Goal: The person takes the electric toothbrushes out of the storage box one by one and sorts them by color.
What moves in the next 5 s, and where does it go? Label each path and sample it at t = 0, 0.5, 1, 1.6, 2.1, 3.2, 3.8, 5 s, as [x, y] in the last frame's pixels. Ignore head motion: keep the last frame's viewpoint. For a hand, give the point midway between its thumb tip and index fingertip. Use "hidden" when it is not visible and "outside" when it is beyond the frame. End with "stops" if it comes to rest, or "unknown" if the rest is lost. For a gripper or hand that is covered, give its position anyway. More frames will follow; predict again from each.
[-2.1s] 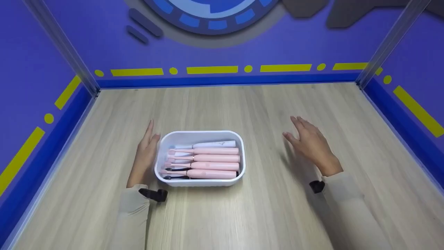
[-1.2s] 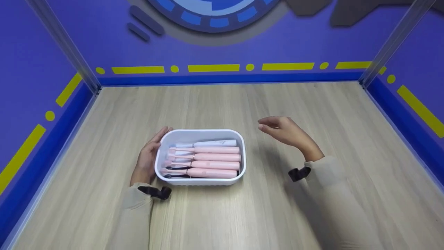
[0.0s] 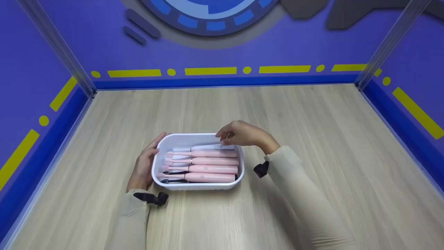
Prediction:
right hand: [223, 143] [218, 148] [215, 152] [218, 161] [214, 159] [214, 157] [221, 154] [218, 157]

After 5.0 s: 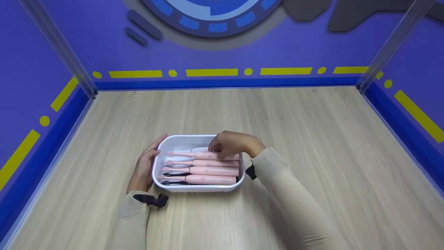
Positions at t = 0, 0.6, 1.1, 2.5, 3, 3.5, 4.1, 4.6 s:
pink electric toothbrush: [205, 156] [205, 154] [205, 148] [224, 117] [236, 107] [247, 105] [252, 108] [253, 110]
right hand: [219, 159] [217, 157] [218, 153] [230, 125] [241, 116] [251, 112] [255, 115] [256, 117]

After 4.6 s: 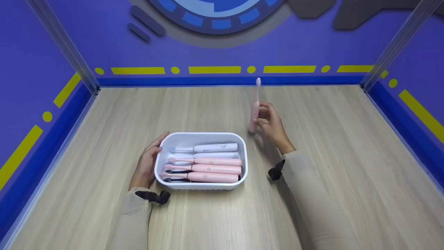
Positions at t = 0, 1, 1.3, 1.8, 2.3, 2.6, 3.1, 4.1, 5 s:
right hand: [259, 116] [259, 119] [259, 120] [260, 121] [262, 121] [263, 119] [267, 118] [248, 127] [230, 141]

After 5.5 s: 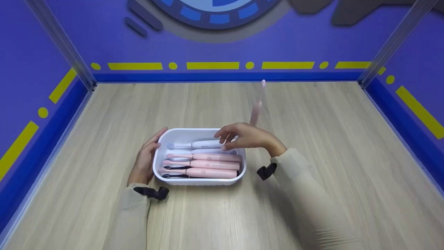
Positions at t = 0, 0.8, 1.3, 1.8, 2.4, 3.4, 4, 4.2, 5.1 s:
right hand: [222, 147] [218, 154] [216, 158] [216, 160] [217, 160] [217, 159] [216, 158] [217, 159] [216, 155]

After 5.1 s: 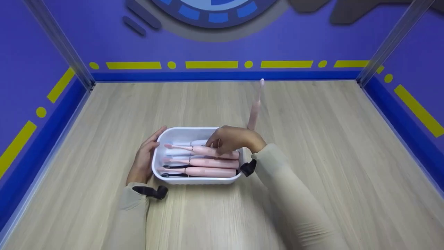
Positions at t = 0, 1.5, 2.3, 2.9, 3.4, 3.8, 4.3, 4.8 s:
pink electric toothbrush with metallic ring: [203, 150] [207, 130] [229, 114] [244, 108] [257, 104] [265, 100] stops
right hand: [216, 154] [218, 137] [233, 123] [247, 117] [259, 113] [266, 110] stops

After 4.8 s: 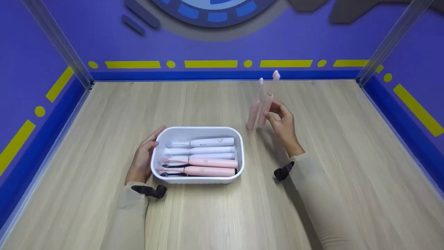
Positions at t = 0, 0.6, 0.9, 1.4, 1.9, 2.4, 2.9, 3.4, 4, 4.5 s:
right hand: [268, 111] [266, 114] [265, 114] [265, 115] [265, 116] [266, 116] [265, 116] [267, 115] [272, 117] [265, 122]

